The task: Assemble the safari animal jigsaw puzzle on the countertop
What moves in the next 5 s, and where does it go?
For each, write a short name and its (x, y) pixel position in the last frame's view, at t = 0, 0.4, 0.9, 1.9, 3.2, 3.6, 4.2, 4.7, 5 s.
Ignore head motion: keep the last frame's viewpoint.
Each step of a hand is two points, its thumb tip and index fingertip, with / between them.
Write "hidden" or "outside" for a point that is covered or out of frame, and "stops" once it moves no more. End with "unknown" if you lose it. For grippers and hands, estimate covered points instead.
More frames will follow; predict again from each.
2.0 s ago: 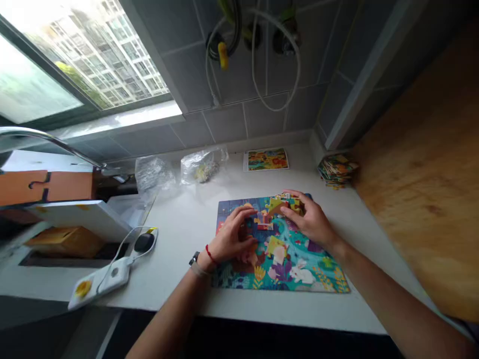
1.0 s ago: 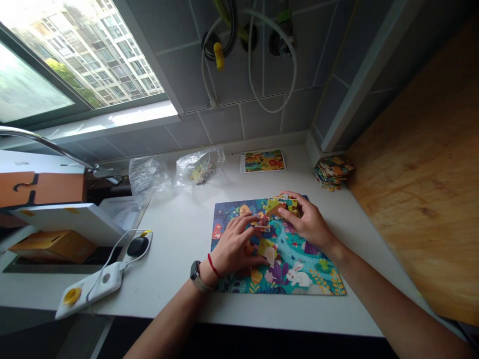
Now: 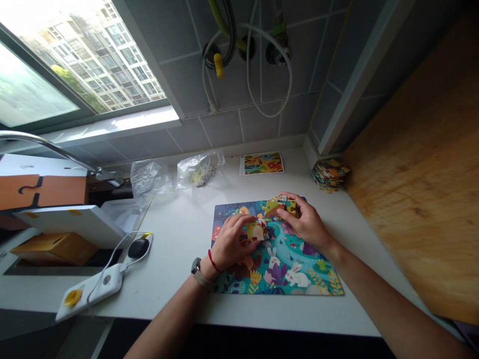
stack of yellow-green safari puzzle pieces: (281, 206) (276, 212) (272, 224) (277, 212) (271, 222) (281, 209) (257, 163) (229, 165) (218, 168)
left hand: (255, 239)/(256, 221) (258, 239)/(253, 216) (264, 243)/(254, 214) (246, 257)/(253, 254) (276, 236)/(268, 219) (272, 231)/(266, 215) (273, 234)/(267, 237) (288, 235)/(286, 232) (288, 233)/(285, 232)
right hand: (277, 208)/(277, 195) (273, 215)/(270, 198) (265, 233)/(258, 213) (277, 213)/(273, 201) (266, 236)/(260, 220) (271, 221)/(274, 200) (239, 160)/(249, 154) (204, 157)/(206, 155) unknown

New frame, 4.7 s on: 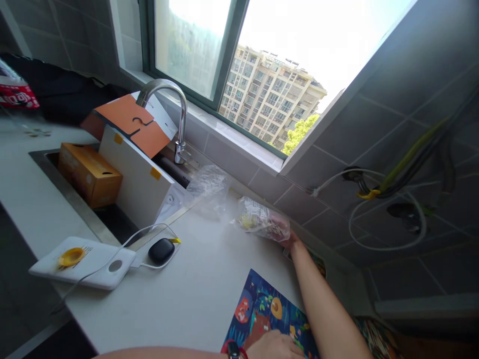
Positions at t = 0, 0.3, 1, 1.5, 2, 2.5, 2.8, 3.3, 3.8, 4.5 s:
stack of yellow-green safari puzzle pieces: (280, 234) (269, 229) (244, 217) stops
thick stack of dark blue puzzle pieces: hidden hidden hidden (333, 348) (326, 327) (336, 335) (340, 343) (340, 343) (338, 342) (335, 339)
small stack of dark blue puzzle pieces: hidden hidden hidden hidden (248, 278) (251, 278) (249, 276) (251, 282) (253, 275) (239, 290)
left hand: outside outside outside (272, 329)/(273, 294) (245, 297)/(257, 275) (254, 281)/(258, 274) (253, 282)/(253, 271) (256, 291)/(256, 279) (259, 285)/(254, 272) (232, 305)/(245, 288)

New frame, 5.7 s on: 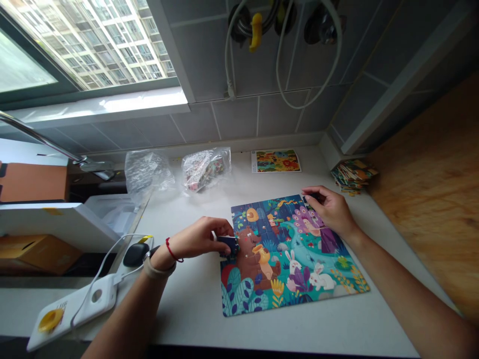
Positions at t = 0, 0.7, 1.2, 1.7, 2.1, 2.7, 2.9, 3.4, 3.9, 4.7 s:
thick stack of dark blue puzzle pieces: (311, 200) (320, 208) (327, 215) (328, 221) (306, 210) (299, 207) (298, 205) (302, 209) (301, 206) (258, 227)
small stack of dark blue puzzle pieces: (228, 244) (227, 251) (233, 241) (237, 237) (238, 230) (237, 227) (237, 225) (235, 219) (231, 211) (232, 211)
left hand: (231, 250)/(230, 240) (224, 263)/(230, 245) (237, 246)/(236, 238) (239, 242)/(238, 229) (238, 238)/(241, 223) (234, 238)/(244, 225) (237, 237)/(244, 218) (238, 222)/(238, 215) (236, 211)/(234, 205) (239, 212)/(237, 206)
right hand: (305, 196)/(302, 192) (312, 199)/(309, 189) (318, 220)/(313, 208) (318, 232)/(316, 219) (297, 214)/(291, 203) (291, 216)/(288, 192) (291, 214)/(289, 191) (294, 217)/(289, 196) (292, 213)/(290, 197) (253, 239)/(252, 217)

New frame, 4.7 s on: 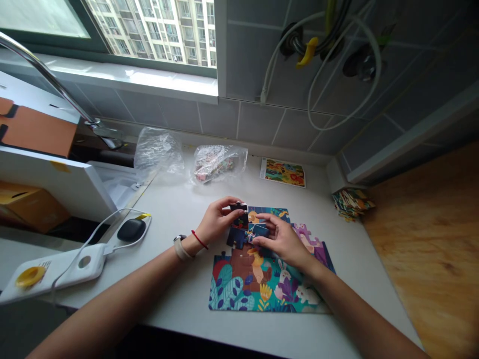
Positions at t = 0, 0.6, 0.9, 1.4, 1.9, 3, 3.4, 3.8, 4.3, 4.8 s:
thick stack of dark blue puzzle pieces: (260, 230) (243, 236) (252, 233) (250, 243) (257, 231) (309, 216) (310, 216) (306, 216) stops
left hand: (246, 212)/(243, 207) (245, 211)/(242, 206) (247, 214)/(243, 209) (246, 212)/(242, 208) (254, 237)/(259, 217) (251, 239)/(267, 201) (254, 218)/(262, 212) (262, 227)/(262, 222) (256, 260)/(261, 259) (257, 255)/(265, 251)
right hand: (254, 241)/(255, 220) (236, 245)/(240, 231) (243, 238)/(249, 220) (243, 245)/(247, 243) (250, 236)/(259, 223) (298, 220)/(304, 215) (299, 216)/(304, 214) (295, 218)/(300, 214) stops

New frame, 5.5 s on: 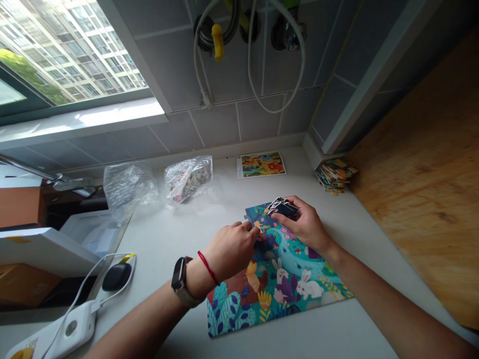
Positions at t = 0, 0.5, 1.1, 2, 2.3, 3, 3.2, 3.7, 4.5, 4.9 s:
thick stack of dark blue puzzle pieces: (284, 208) (275, 224) (274, 228) (291, 197) (285, 202) (283, 204) (285, 203) (282, 209) (269, 225) (291, 200)
left hand: (247, 241)/(253, 241) (253, 231)/(262, 228) (257, 229)/(266, 211) (260, 223)/(268, 207) (260, 218)/(261, 203) (265, 248)/(265, 213) (265, 247)/(265, 214) (263, 232)/(270, 213) (271, 243)/(266, 202) (277, 248)/(269, 204)
right hand: (271, 214)/(278, 207) (266, 230)/(263, 221) (267, 241)/(262, 225) (283, 199)/(280, 196) (277, 206)/(279, 195) (276, 208)/(278, 198) (277, 207)/(279, 199) (273, 215)/(274, 203) (263, 233)/(262, 220) (286, 198)/(286, 201)

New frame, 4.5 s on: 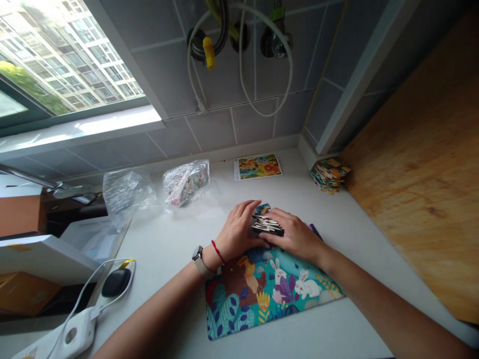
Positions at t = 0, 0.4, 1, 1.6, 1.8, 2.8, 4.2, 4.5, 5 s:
thick stack of dark blue puzzle pieces: (266, 225) (287, 200) stops
few blue and orange puzzle pieces: hidden (266, 218) (266, 216) (272, 228) (271, 221) (271, 226) (277, 232) stops
left hand: (268, 244)/(263, 203) (274, 248)/(266, 205) (268, 236)/(265, 204) (273, 238)/(272, 221) (268, 227)/(272, 218) (271, 236)/(270, 218) (280, 238)/(272, 232) (282, 245)/(276, 237) (280, 246)/(271, 232)
right hand: (261, 233)/(259, 221) (281, 199)/(282, 201) stops

